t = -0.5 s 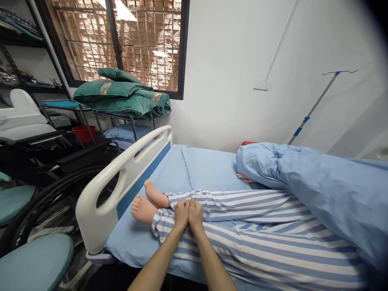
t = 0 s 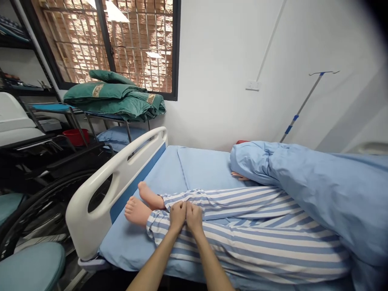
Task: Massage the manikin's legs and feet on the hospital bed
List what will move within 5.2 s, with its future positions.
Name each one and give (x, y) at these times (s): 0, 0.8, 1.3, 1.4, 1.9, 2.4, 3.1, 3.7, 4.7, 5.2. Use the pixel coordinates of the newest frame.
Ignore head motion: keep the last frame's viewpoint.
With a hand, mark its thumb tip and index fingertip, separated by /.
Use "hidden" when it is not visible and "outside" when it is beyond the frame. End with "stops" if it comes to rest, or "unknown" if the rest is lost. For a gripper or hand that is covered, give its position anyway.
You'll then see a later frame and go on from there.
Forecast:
left hand: (184, 202)/(184, 210) (193, 202)/(195, 211) (193, 201)/(195, 210) (194, 199)/(196, 209) (196, 204)/(198, 213) (196, 198)/(196, 208) (201, 204)/(204, 212) (204, 199)/(205, 208) (205, 199)/(205, 210) (210, 208)/(211, 219)
right hand: (189, 201)/(185, 211) (197, 196)/(194, 208) (197, 203)/(191, 212) (198, 202)/(192, 212) (200, 200)/(197, 211) (201, 204)/(196, 215) (205, 200)/(202, 211) (207, 204)/(202, 213) (211, 206)/(206, 216) (216, 202)/(214, 214)

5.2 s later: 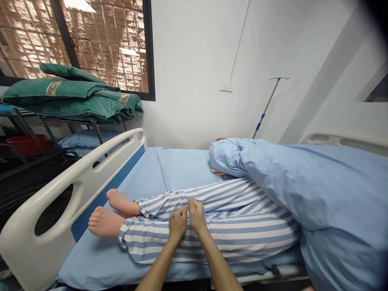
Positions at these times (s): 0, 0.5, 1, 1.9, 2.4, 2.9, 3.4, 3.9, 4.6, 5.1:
left hand: (186, 208)/(187, 219) (188, 200)/(188, 211) (191, 208)/(193, 215) (197, 206)/(197, 215) (197, 207)/(199, 217) (199, 208)/(201, 215) (198, 208)/(201, 217) (199, 203)/(201, 213) (202, 210)/(204, 220) (205, 208)/(207, 218)
right hand: (190, 201)/(190, 213) (193, 204)/(189, 215) (196, 201)/(194, 213) (199, 204)/(196, 214) (200, 207)/(197, 215) (202, 206)/(199, 215) (200, 206)/(198, 215) (202, 207)/(198, 214) (206, 207)/(206, 217) (208, 206)/(206, 216)

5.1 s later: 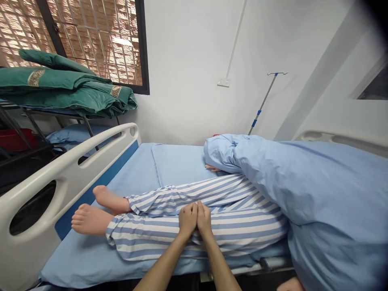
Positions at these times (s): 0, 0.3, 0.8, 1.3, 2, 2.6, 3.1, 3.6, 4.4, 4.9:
left hand: (196, 204)/(198, 213) (196, 206)/(198, 215) (204, 200)/(204, 211) (206, 208)/(209, 215) (208, 203)/(210, 214) (214, 208)/(214, 219) (214, 204)/(215, 215) (216, 210)/(215, 220) (217, 208)/(220, 216) (217, 208)/(220, 217)
right hand: (199, 202)/(197, 211) (203, 200)/(203, 211) (207, 204)/(204, 212) (210, 202)/(209, 213) (217, 205)/(216, 215) (224, 201)/(225, 212) (221, 204)/(221, 214) (220, 203)/(221, 214) (221, 207)/(220, 216) (222, 204)/(222, 215)

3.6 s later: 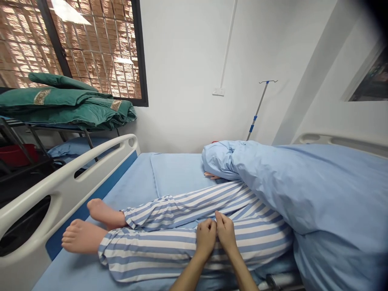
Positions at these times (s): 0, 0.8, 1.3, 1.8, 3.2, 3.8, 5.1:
left hand: (213, 221)/(213, 232) (214, 218)/(218, 227) (214, 219)/(218, 229) (220, 212)/(222, 223) (226, 214)/(229, 225) (231, 210)/(232, 221) (237, 213)/(243, 224)
right hand: (217, 213)/(219, 225) (219, 217)/(217, 227) (219, 214)/(220, 226) (223, 214)/(221, 222) (230, 211)/(229, 222) (235, 214)/(230, 220) (241, 211)/(239, 219)

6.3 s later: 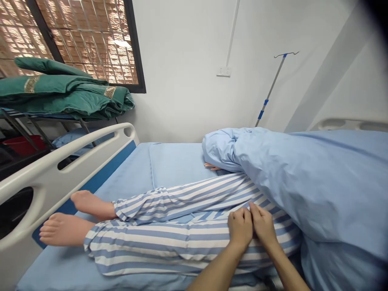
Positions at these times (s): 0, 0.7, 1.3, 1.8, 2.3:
left hand: (244, 208)/(250, 219) (253, 208)/(258, 218) (255, 214)/(256, 218) (211, 212)/(210, 225) (120, 214)/(118, 223)
right hand: (249, 205)/(250, 216) (258, 206)/(255, 214) (261, 203)/(265, 213) (262, 205)/(263, 211) (253, 209)/(257, 220)

